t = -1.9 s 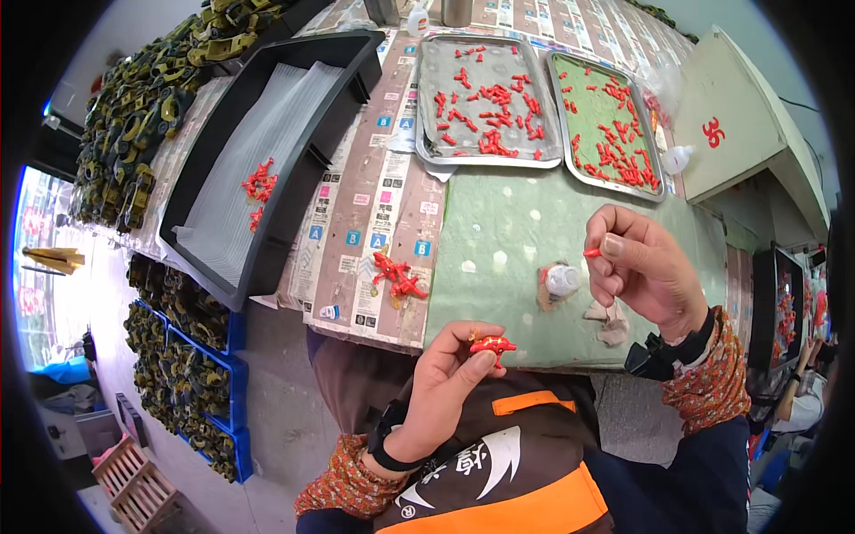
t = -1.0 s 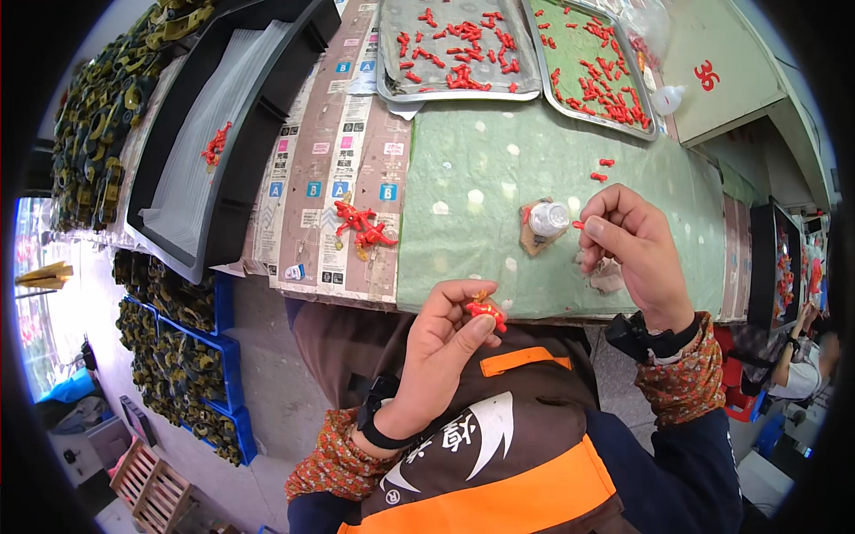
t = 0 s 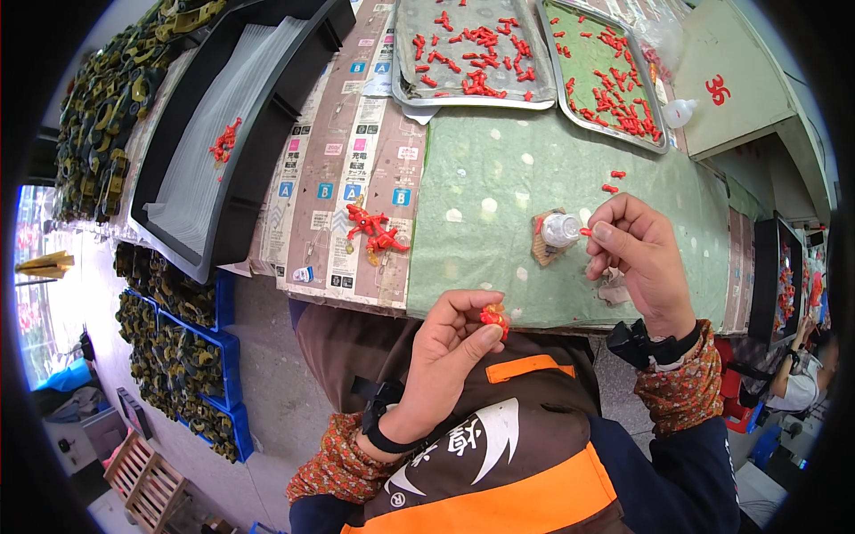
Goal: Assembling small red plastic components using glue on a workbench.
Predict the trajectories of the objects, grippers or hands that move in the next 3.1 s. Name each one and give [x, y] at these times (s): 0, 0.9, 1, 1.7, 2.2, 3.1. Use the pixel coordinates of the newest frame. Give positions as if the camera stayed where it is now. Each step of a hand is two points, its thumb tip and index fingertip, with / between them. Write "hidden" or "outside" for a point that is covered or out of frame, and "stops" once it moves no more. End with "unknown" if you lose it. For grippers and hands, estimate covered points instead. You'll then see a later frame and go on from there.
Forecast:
small red plastic leg piece: [586, 231] [591, 255] [576, 278] [521, 334] stops
left hand: [495, 328]/[494, 296] [482, 326]/[494, 298] [478, 324]/[493, 299] [492, 337]/[490, 308] stops
right hand: [601, 223]/[596, 227] [605, 250]/[603, 249] [589, 274]/[589, 268] [542, 328]/[535, 326] [539, 326]/[535, 325] [526, 336]/[525, 325]

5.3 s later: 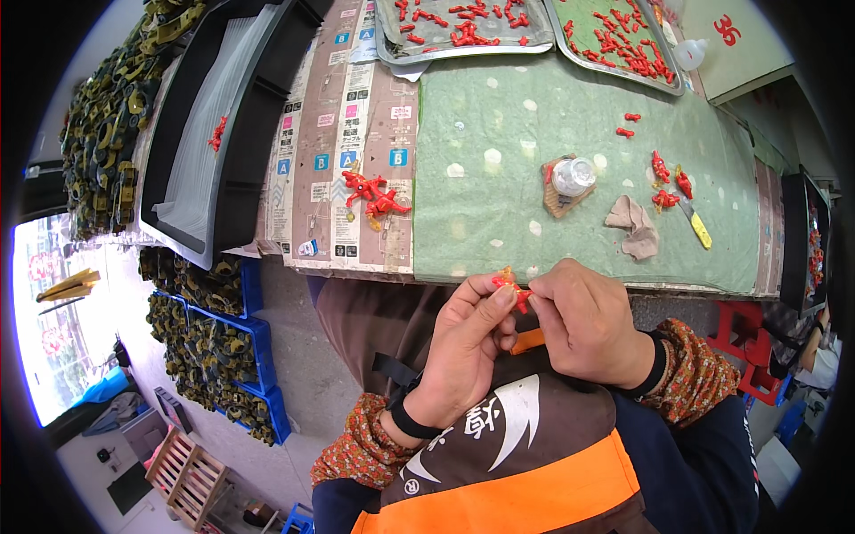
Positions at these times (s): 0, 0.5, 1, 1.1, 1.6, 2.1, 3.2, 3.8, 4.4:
red toy horse figure with gold trim: [512, 290] [511, 290] [510, 290] [510, 290] [513, 297] [517, 292] [512, 299] [512, 301] [372, 215]
left hand: [501, 291]/[505, 281] [501, 292]/[505, 282] [500, 291]/[504, 282] [500, 291]/[504, 281] [495, 297]/[498, 263] [515, 305]/[514, 267] [496, 297]/[514, 299] [499, 299]/[512, 304] [388, 223]/[376, 210]
right hand: [539, 296]/[547, 295] [539, 296]/[546, 294] [544, 297]/[546, 294] [544, 299]/[547, 293] [544, 302]/[536, 280] [548, 284]/[540, 273] [538, 294]/[535, 278] [540, 299]/[540, 289] [605, 249]/[600, 230]

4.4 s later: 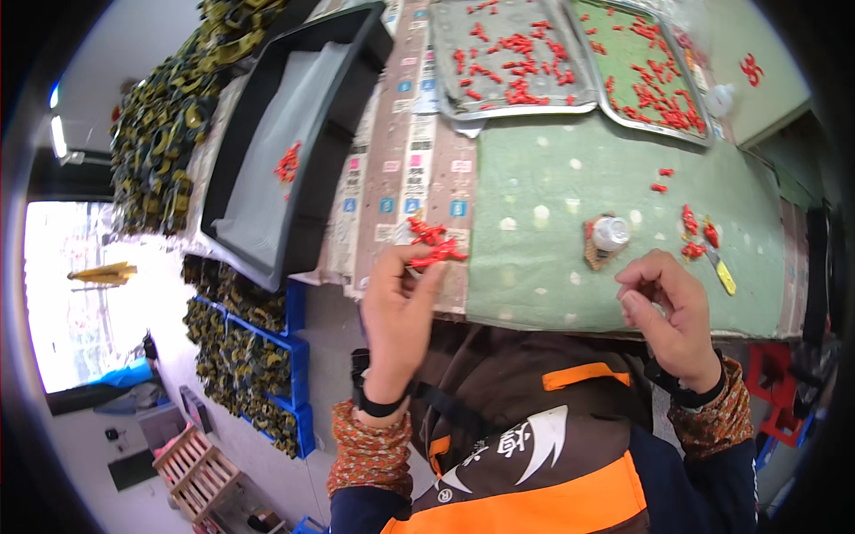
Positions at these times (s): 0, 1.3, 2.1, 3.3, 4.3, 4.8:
red toy horse figure with gold trim: [425, 262] [387, 248] hidden [390, 250] stops
red toy horse figure with gold trim: [426, 232] [426, 232] [410, 235] [539, 352] [544, 375] [545, 375]
red toy horse figure with gold trim: [689, 219] [683, 217] [637, 280] [636, 272] stops
left hand: [438, 269]/[427, 256] [402, 251]/[385, 223] [409, 249]/[408, 219] [537, 359]/[546, 348] [542, 376]/[548, 369] [541, 375]/[548, 368]
right hand: [628, 297]/[625, 280] [690, 226]/[697, 219] [646, 292]/[653, 275] [569, 354]/[568, 338] [567, 368]/[576, 365] [565, 369]/[574, 366]

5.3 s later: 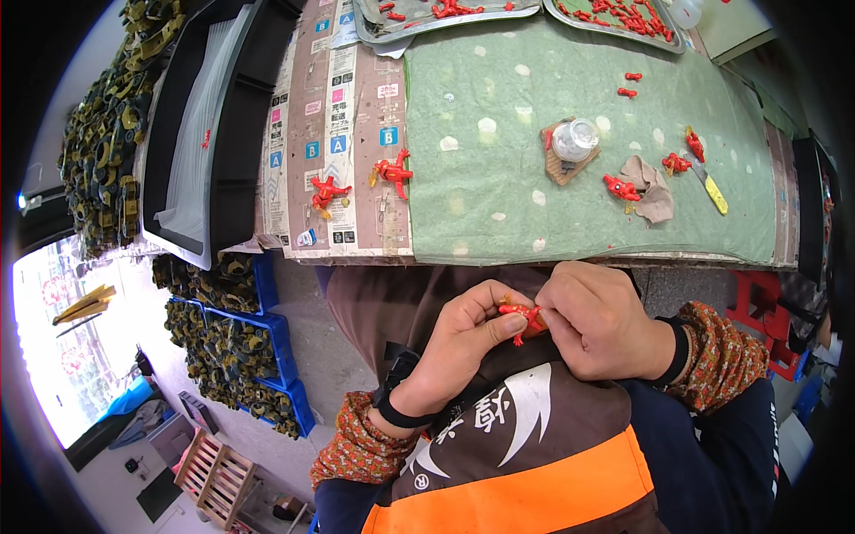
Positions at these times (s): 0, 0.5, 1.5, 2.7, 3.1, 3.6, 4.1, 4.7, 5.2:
red toy horse figure with gold trim: [524, 319] [524, 320] [509, 302] [352, 201] stops
red toy horse figure with gold trim: [620, 188] [620, 188] [620, 188] [617, 192] [623, 192] [558, 247] [514, 238] [497, 247] [492, 246]
left hand: [521, 318]/[528, 310] [523, 318]/[529, 311] [513, 315]/[509, 293] [359, 209]/[341, 192] [455, 254]/[441, 222] [568, 264]/[565, 235] [509, 240]/[518, 217] [495, 251]/[501, 227] [489, 251]/[496, 223]
right hand: [549, 310]/[558, 306] [551, 313]/[558, 307] [551, 287]/[547, 274] [648, 201]/[653, 185] [639, 211]/[642, 182] [597, 266]/[608, 234] [599, 3]/[600, 2] outside [579, 5]/[582, 4]

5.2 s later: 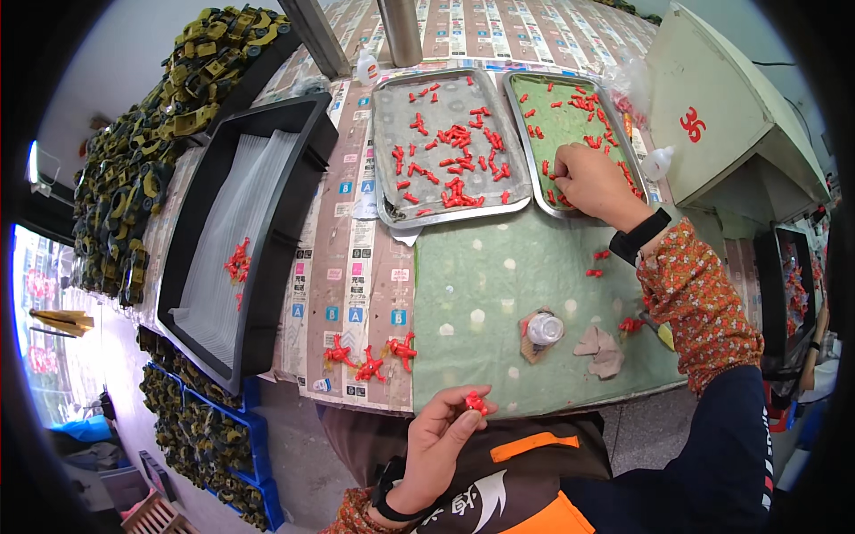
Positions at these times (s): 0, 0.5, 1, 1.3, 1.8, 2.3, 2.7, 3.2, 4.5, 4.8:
red toy horse figure with gold trim: [476, 405] [474, 404] [488, 411] [491, 413] [493, 415] [494, 410] [498, 411] [497, 418] [502, 440] [503, 443]
small red plastic leg piece: [552, 178] [575, 247] [570, 329] [562, 326] [560, 326] [567, 328] [566, 332] [516, 419] [507, 439] [506, 443]
left hand: [474, 412]/[480, 388] [472, 413]/[477, 388] [484, 420]/[492, 395] [488, 421]/[495, 399] [492, 424]/[496, 400] [490, 417]/[495, 395] [491, 417]/[496, 394] [497, 428]/[487, 409] [490, 438]/[494, 435] [491, 442]/[494, 439]
right hand: [563, 178]/[566, 176] [585, 252]/[583, 240] [584, 331]/[579, 326] [579, 328]/[574, 322] [578, 328]/[571, 321] [581, 332]/[582, 325] [581, 335]/[580, 328] [527, 418]/[533, 409] [513, 440]/[521, 437] [513, 442]/[520, 440]

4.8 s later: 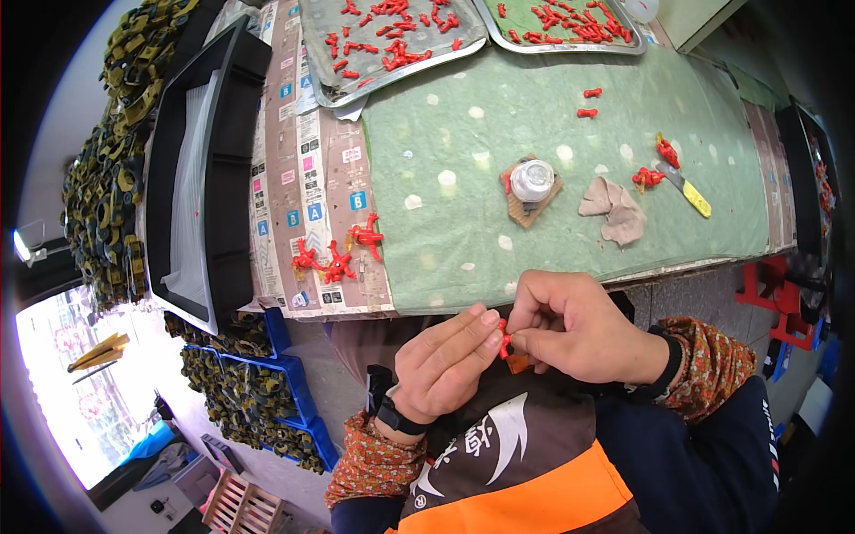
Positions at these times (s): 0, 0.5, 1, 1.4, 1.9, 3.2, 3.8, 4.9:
red toy horse figure with gold trim: [504, 339] [507, 339] [509, 339] [504, 332] [494, 316] [499, 324] [497, 327] [447, 292]
small red plastic leg piece: [508, 339] [511, 339] [512, 339] [508, 329] [507, 311] [508, 318] [508, 313] [459, 278]
right hand: [516, 337]/[525, 334] [515, 339]/[526, 336] [519, 337]/[527, 333] [518, 330]/[523, 324] [524, 321]/[517, 299] [519, 323]/[526, 312] [520, 319]/[518, 310] [540, 46]/[543, 38]

